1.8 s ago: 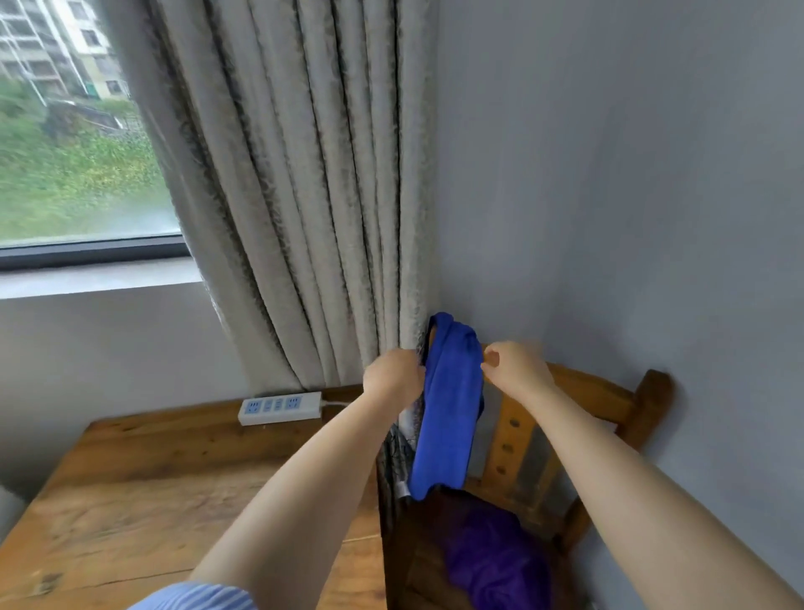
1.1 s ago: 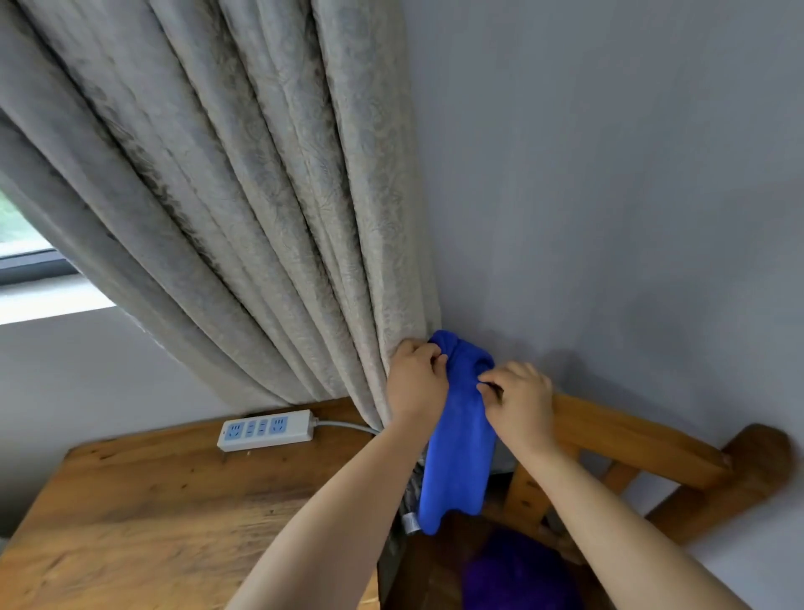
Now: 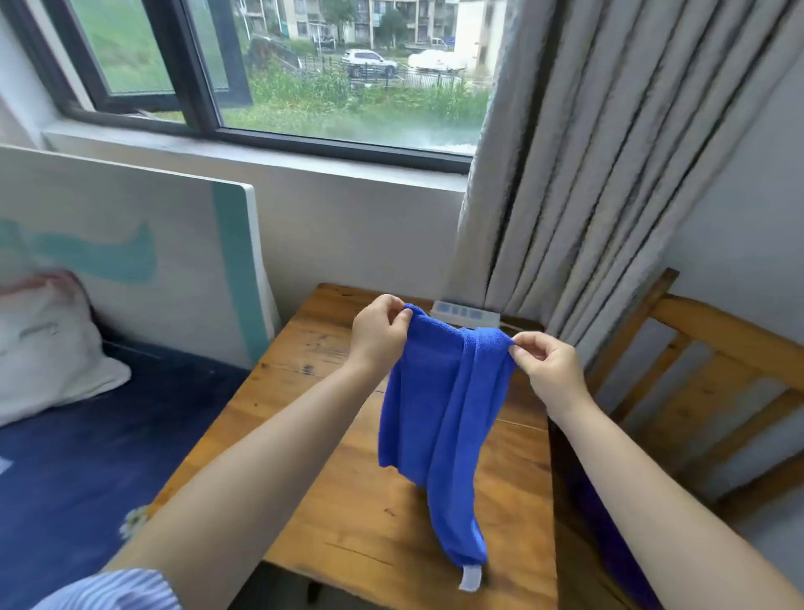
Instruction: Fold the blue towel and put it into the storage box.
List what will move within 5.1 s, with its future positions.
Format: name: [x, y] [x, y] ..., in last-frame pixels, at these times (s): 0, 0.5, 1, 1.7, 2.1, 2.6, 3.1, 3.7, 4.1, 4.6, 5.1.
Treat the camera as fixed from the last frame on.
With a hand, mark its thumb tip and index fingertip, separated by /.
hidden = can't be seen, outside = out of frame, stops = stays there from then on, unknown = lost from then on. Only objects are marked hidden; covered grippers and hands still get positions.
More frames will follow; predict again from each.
blue towel: [445, 409] [380, 447] [383, 470] [388, 473] [387, 465] [384, 422] [363, 292] [376, 364] [368, 432] [355, 484] [347, 495]
left hand: [400, 304]/[404, 308] [328, 347]/[331, 350] [330, 409]/[327, 410] [312, 410]/[311, 412] [302, 408]/[303, 411] [278, 336]/[283, 337] [290, 202]/[292, 202] [273, 325]/[280, 334] [235, 447]/[235, 445] [240, 462]/[232, 468] [299, 375]/[303, 379]
right hand: [508, 347]/[505, 346] [413, 371]/[406, 370] [393, 396]/[391, 408] [415, 414]/[421, 414] [405, 405]/[397, 406] [458, 368]/[448, 366] [427, 203]/[430, 204] [434, 367]/[428, 373] [417, 506]/[409, 509] [408, 511]/[407, 519] [404, 415]/[410, 402]

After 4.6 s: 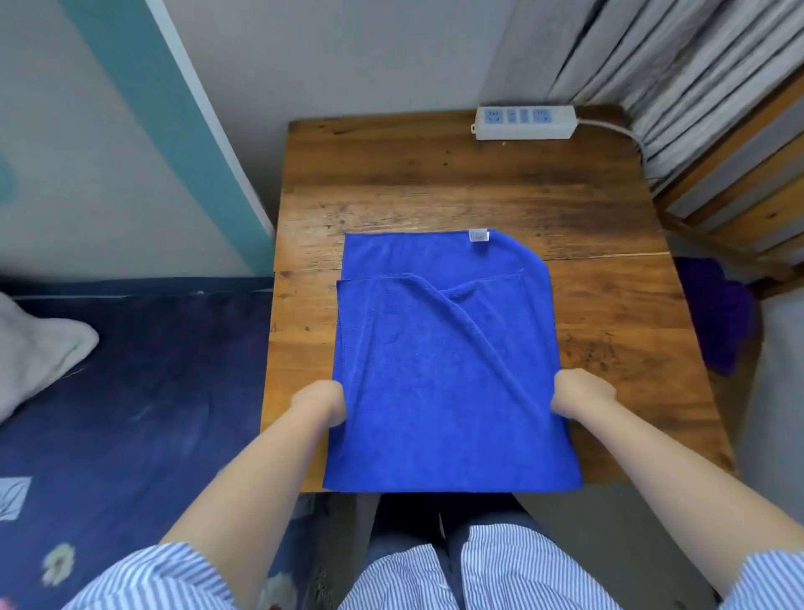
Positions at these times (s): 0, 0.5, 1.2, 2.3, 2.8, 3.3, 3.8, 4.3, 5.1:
blue towel: [447, 367] [448, 363] [452, 324] [449, 335] [449, 329] [447, 321] [446, 327] [444, 346] [428, 206]
left hand: [336, 407]/[332, 418] [352, 280]/[355, 281] [365, 261]/[361, 268] [366, 238]/[355, 246] [368, 233]/[356, 235] [343, 217]/[344, 202] [323, 231]/[327, 233] [301, 253]/[289, 251] [242, 64]/[210, 72]
right hand: [561, 396]/[559, 402] [506, 288]/[502, 268] [515, 232]/[519, 223] [494, 245]/[489, 249] [523, 237]/[526, 238] [555, 225]/[552, 225] [571, 216]/[573, 221] [587, 248]/[593, 254] [646, 57]/[610, 57]

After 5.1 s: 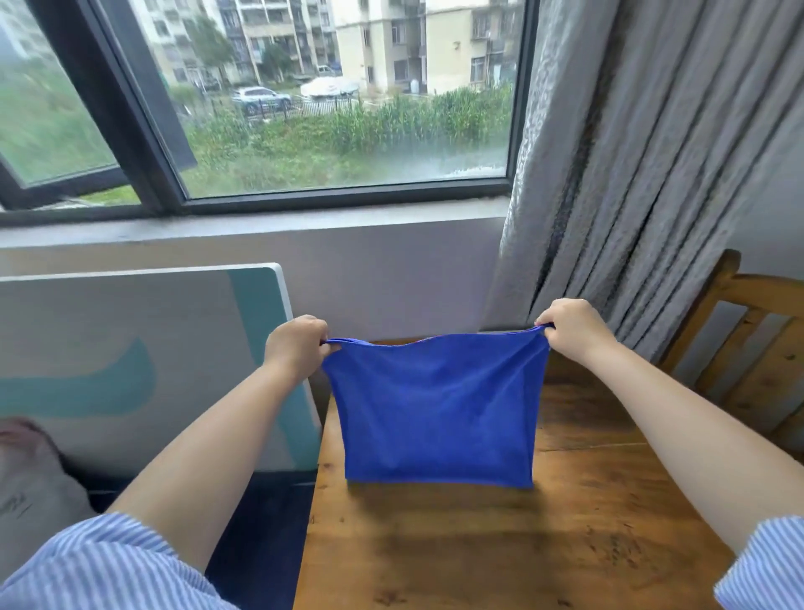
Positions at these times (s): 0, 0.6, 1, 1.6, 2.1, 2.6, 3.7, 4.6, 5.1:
blue towel: [440, 409] [430, 381] [429, 396] [422, 333] [437, 471] [440, 496] [440, 504] [442, 512] [447, 530]
left hand: [335, 337]/[316, 340] [302, 334]/[295, 338] [305, 325]/[307, 329] [308, 350]/[318, 347] [340, 547]/[336, 548] outside [402, 437]/[397, 421] [364, 426]/[364, 413] [349, 473]/[347, 473]
right hand: [553, 325]/[536, 323] [556, 315]/[541, 313] [540, 307]/[529, 307] [527, 313]/[521, 314] [573, 529]/[572, 545] outside [425, 434]/[421, 414] [481, 406]/[480, 401] [515, 439]/[510, 437]

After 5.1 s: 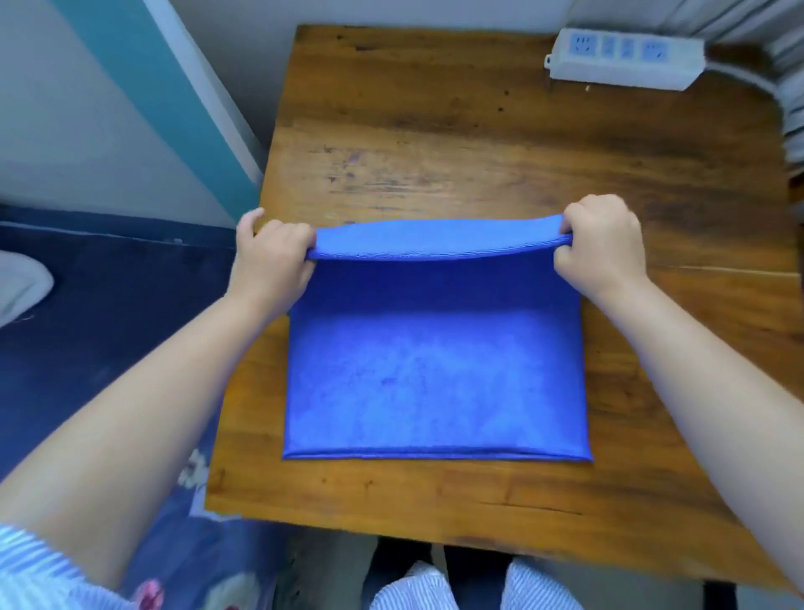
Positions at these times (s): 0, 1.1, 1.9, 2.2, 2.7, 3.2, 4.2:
blue towel: [437, 340] [439, 360] [441, 360] [441, 360] [441, 360] [441, 360] [448, 379]
left hand: [296, 253]/[295, 250] [298, 483]/[293, 468] [381, 365]/[358, 338] [363, 342]/[334, 300] [415, 442]/[384, 407] [466, 387]/[447, 343] [560, 321]/[592, 332]
right hand: [583, 238]/[574, 233] [587, 478]/[580, 464] [406, 343]/[404, 301] [485, 342]/[496, 291] [527, 429]/[542, 381] [576, 450]/[610, 416] [573, 432]/[580, 443]

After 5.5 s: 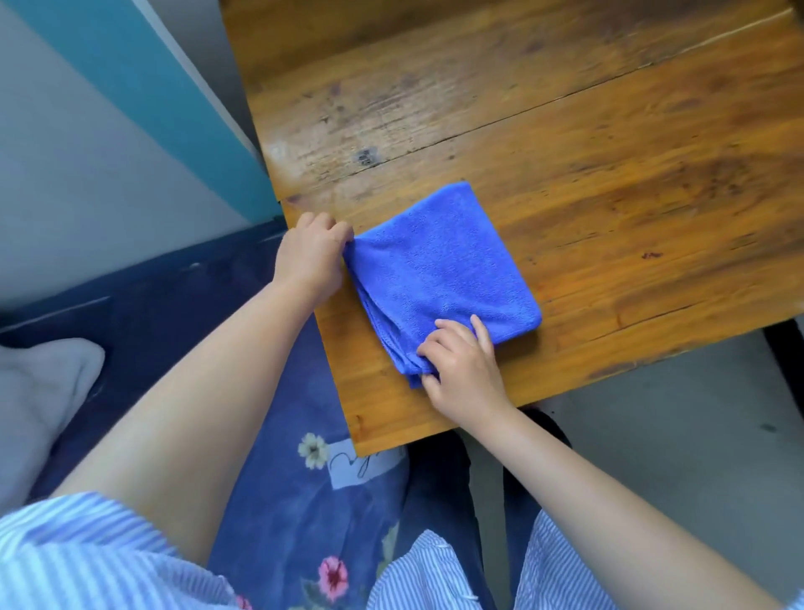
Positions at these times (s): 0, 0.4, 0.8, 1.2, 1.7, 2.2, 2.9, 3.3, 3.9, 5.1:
blue towel: [440, 274] [435, 279] [435, 279] [435, 279] [435, 279] [438, 278] outside outside hidden outside
left hand: [322, 254]/[343, 234] [384, 308]/[344, 288] [416, 340]/[398, 309] [415, 341]/[393, 313] [466, 387]/[436, 343] [478, 383]/[439, 345] outside outside unknown
right hand: [433, 377]/[422, 372] [482, 290]/[481, 262] [474, 306]/[471, 276] [504, 288]/[487, 247] [539, 311]/[499, 309] [521, 313]/[504, 308] outside outside outside outside

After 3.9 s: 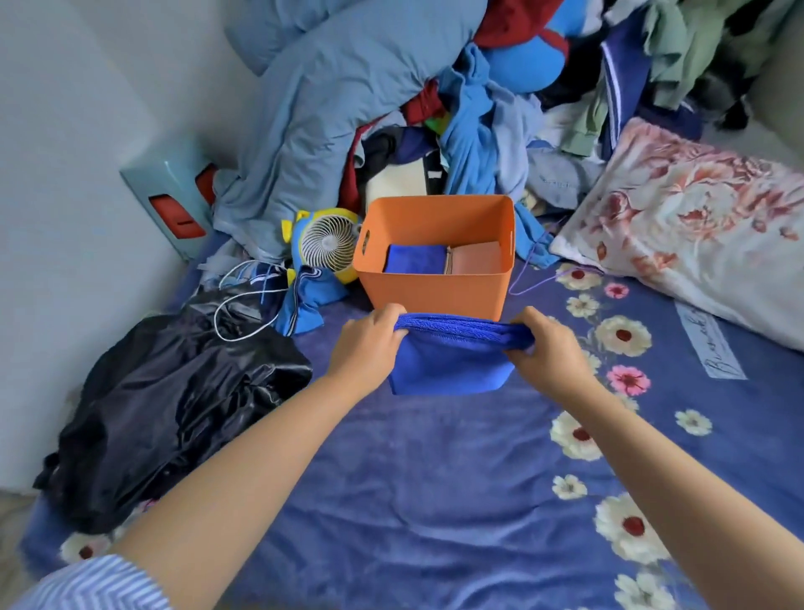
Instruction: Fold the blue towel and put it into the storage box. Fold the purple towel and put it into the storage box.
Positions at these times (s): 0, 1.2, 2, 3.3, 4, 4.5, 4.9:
blue towel: [455, 352] [415, 262] [417, 264] [417, 264] [417, 264] hidden hidden
left hand: [401, 321]/[398, 310] [397, 244]/[389, 237] [414, 267]/[403, 265] [395, 210]/[398, 207] outside unknown
right hand: [512, 346]/[514, 331] [436, 250]/[441, 251] [418, 277]/[424, 279] [452, 207]/[446, 197] unknown

